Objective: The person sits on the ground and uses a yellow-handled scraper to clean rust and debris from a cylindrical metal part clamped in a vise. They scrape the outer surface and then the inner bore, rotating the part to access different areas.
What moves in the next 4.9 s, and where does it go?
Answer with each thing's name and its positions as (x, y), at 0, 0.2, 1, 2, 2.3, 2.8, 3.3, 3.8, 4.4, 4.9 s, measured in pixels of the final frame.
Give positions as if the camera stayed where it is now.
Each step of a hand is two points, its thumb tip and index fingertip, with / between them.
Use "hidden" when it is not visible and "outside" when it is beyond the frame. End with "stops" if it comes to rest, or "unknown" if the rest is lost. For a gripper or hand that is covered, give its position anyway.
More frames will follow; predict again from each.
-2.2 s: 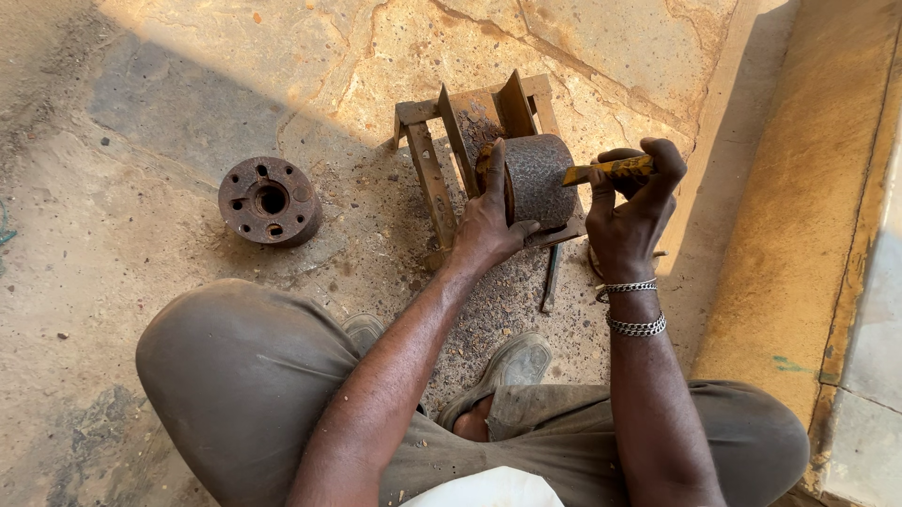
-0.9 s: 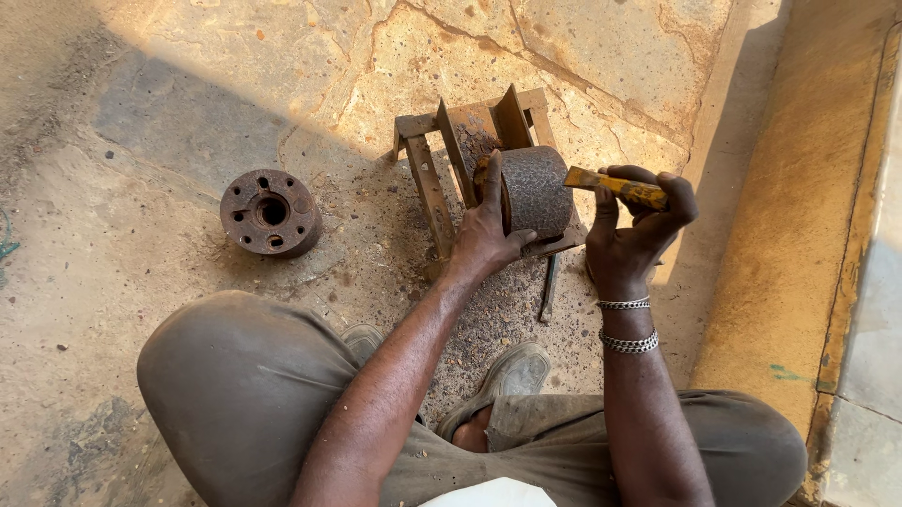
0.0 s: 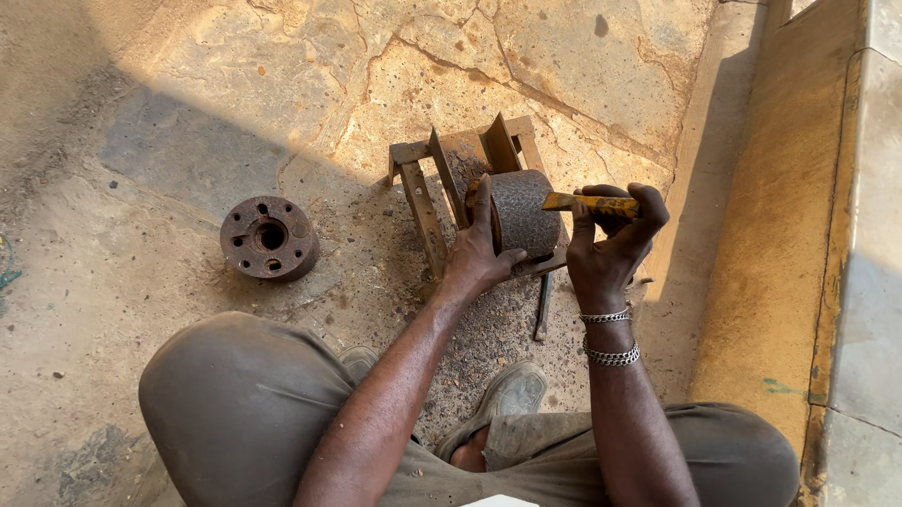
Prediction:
yellow chisel scraper: (591, 204) (585, 204) (573, 205) (586, 184) (576, 179) (581, 181) (547, 202) (601, 198) (554, 209) (595, 211)
right hand: (573, 193)/(621, 183) (571, 199)/(614, 182) (560, 204)/(630, 189) (573, 180)/(623, 165) (567, 178)/(611, 157) (568, 182)/(612, 161) (550, 201)/(605, 177) (581, 197)/(634, 182) (554, 207)/(604, 186) (575, 210)/(626, 199)

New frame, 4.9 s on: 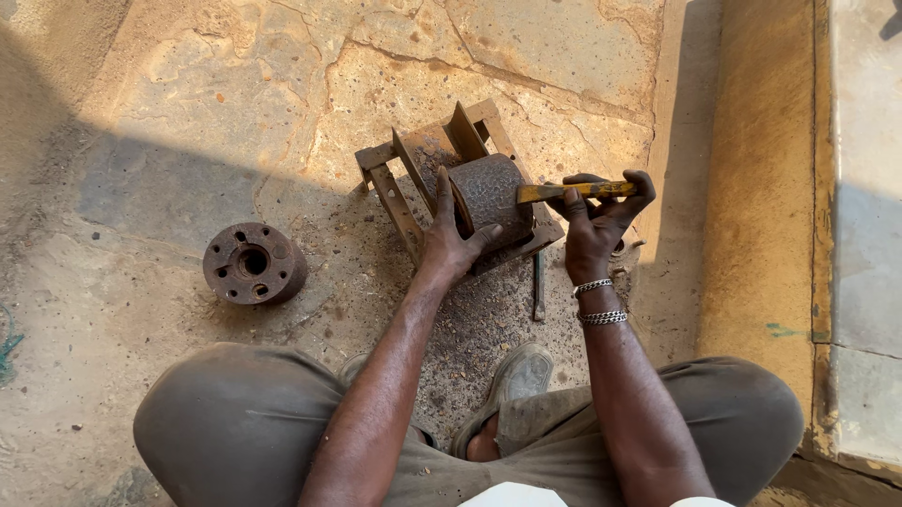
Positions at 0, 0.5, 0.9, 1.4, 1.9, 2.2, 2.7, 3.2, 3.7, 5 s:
yellow chisel scraper: (575, 190) (526, 208) (554, 190) (548, 189) (517, 212) (560, 198) (500, 209) (582, 186) (538, 198) (548, 193)
left hand: (499, 232)/(433, 173) (500, 242)/(432, 168) (500, 244)/(432, 171) (500, 246)/(434, 174) (499, 253)/(431, 177) (504, 243)/(438, 181) (491, 230)/(427, 177) (496, 245)/(435, 189) (495, 222)/(427, 165) (505, 230)/(427, 171)
right hand: (555, 192)/(605, 174) (529, 204)/(574, 182) (540, 192)/(589, 170) (536, 190)/(586, 165) (519, 212)/(561, 182) (552, 195)/(603, 173) (501, 204)/(545, 174) (553, 190)/(613, 166) (541, 194)/(597, 172) (533, 195)/(583, 186)

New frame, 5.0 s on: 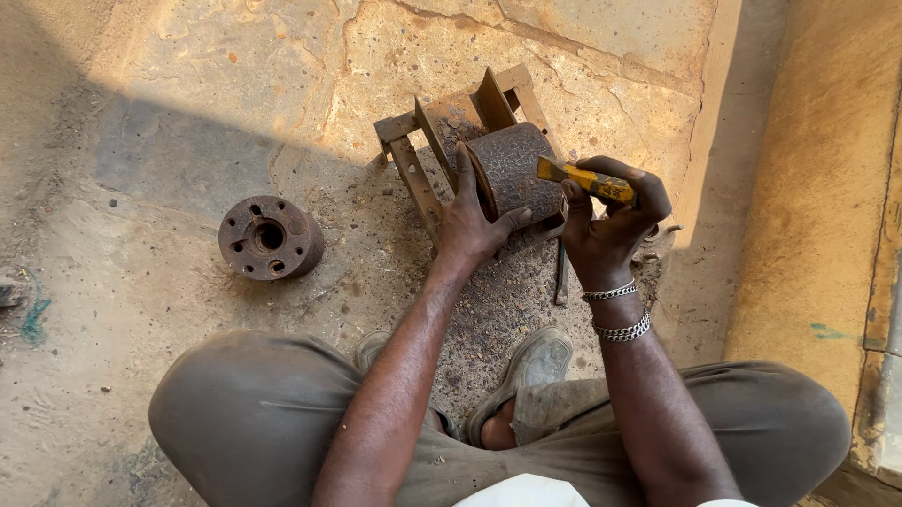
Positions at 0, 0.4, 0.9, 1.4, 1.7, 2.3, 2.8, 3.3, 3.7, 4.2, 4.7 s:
yellow chisel scraper: (585, 179) (584, 178) (577, 161) (572, 146) (580, 152) (590, 177) (596, 171) (540, 189) (543, 196) (602, 176) (608, 164)
left hand: (531, 214)/(451, 148) (530, 214)/(451, 149) (533, 216)/(452, 150) (535, 217)/(455, 144) (535, 218)/(456, 147) (525, 218)/(452, 152) (519, 218)/(449, 156) (528, 216)/(452, 141) (520, 221)/(449, 143) (515, 230)/(454, 150) (527, 211)/(443, 156)
right hand: (567, 180)/(626, 173) (562, 175)/(613, 164) (557, 153)/(605, 135) (551, 139)/(600, 118) (558, 141)/(608, 128) (579, 177)/(638, 158) (579, 171)/(635, 149) (546, 186)/(593, 153) (549, 194)/(600, 158) (589, 179)/(648, 157) (592, 161)/(657, 143)

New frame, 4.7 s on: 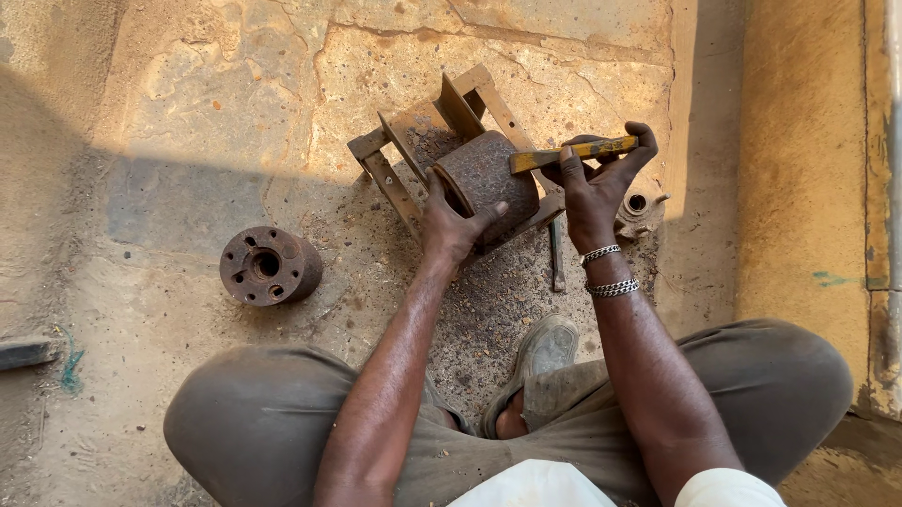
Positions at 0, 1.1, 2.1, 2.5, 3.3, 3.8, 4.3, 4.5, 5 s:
yellow chisel scraper: (574, 152) (582, 143) (584, 160) (578, 157) (523, 180) (520, 181) (528, 174) stops
right hand: (558, 152)/(617, 124) (557, 153)/(611, 122) (560, 161)/(620, 134) (558, 153)/(619, 135) (509, 181)/(541, 166) (511, 178)/(543, 159) (515, 170)/(550, 150) (514, 168)/(552, 144) (513, 167)/(546, 141)

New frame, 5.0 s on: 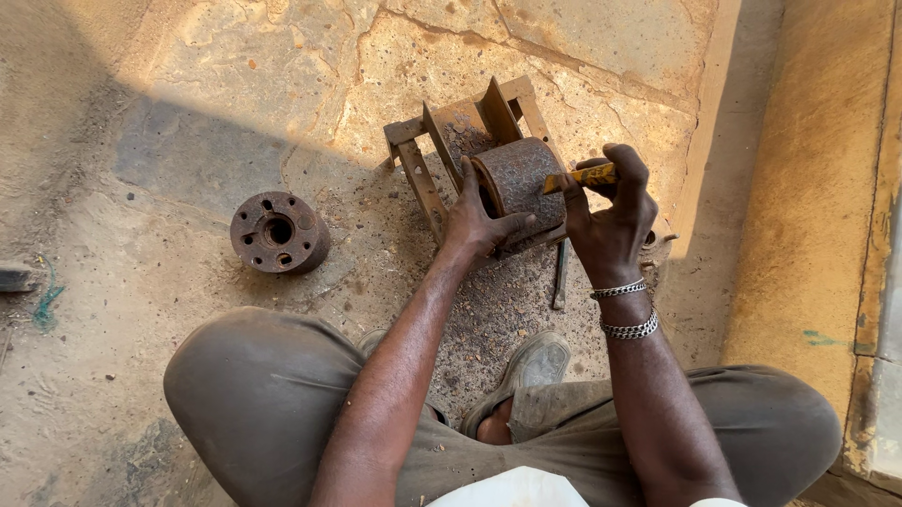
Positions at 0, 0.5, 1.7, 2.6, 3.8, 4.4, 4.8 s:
yellow chisel scraper: (581, 177) (583, 175) (553, 187) (615, 167) (597, 160) (597, 161) (614, 159)
right hand: (565, 174)/(608, 152) (565, 170)/(610, 148) (534, 180)/(570, 160) (603, 165)/(654, 139) (586, 151)/(627, 133) (587, 153)/(633, 141) (591, 146)/(647, 133)

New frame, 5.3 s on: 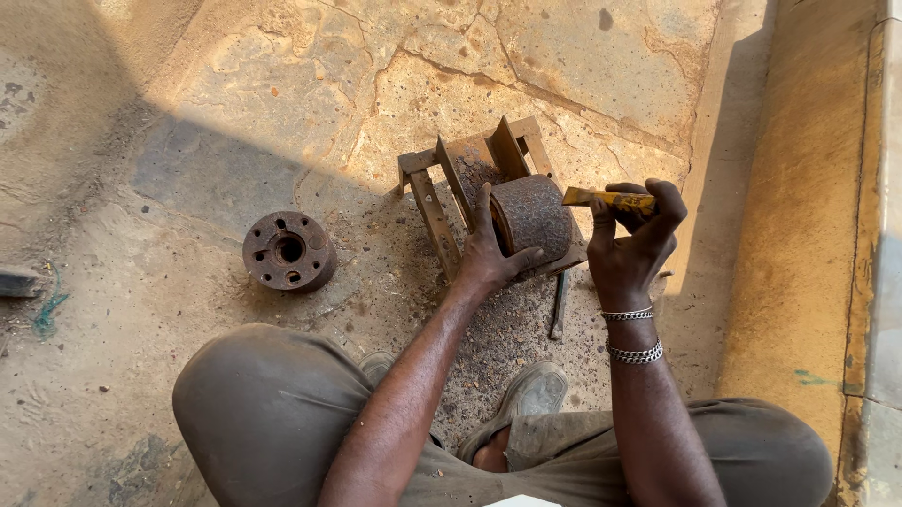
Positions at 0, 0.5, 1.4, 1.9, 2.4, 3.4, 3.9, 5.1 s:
rusty metal cylinder sleeve: (530, 221) (529, 222) (528, 222) (520, 226) (513, 216) (512, 242) (509, 242) (513, 233)
yellow chisel scraper: (609, 200) (613, 198) (603, 210) (593, 213) (567, 234) (594, 226) (610, 225) (580, 223)
left hand: (546, 253)/(480, 179) (545, 255)/(480, 181) (546, 253)/(480, 180) (538, 275)/(477, 201) (524, 258)/(471, 198) (524, 281)/(468, 217) (525, 278)/(467, 220) (524, 279)/(472, 207)
right hand: (597, 189)/(645, 178) (594, 186)/(643, 176) (590, 207)/(632, 191) (575, 212)/(635, 187) (562, 237)/(624, 215) (584, 224)/(643, 208) (584, 220)/(645, 208) (571, 214)/(632, 195)

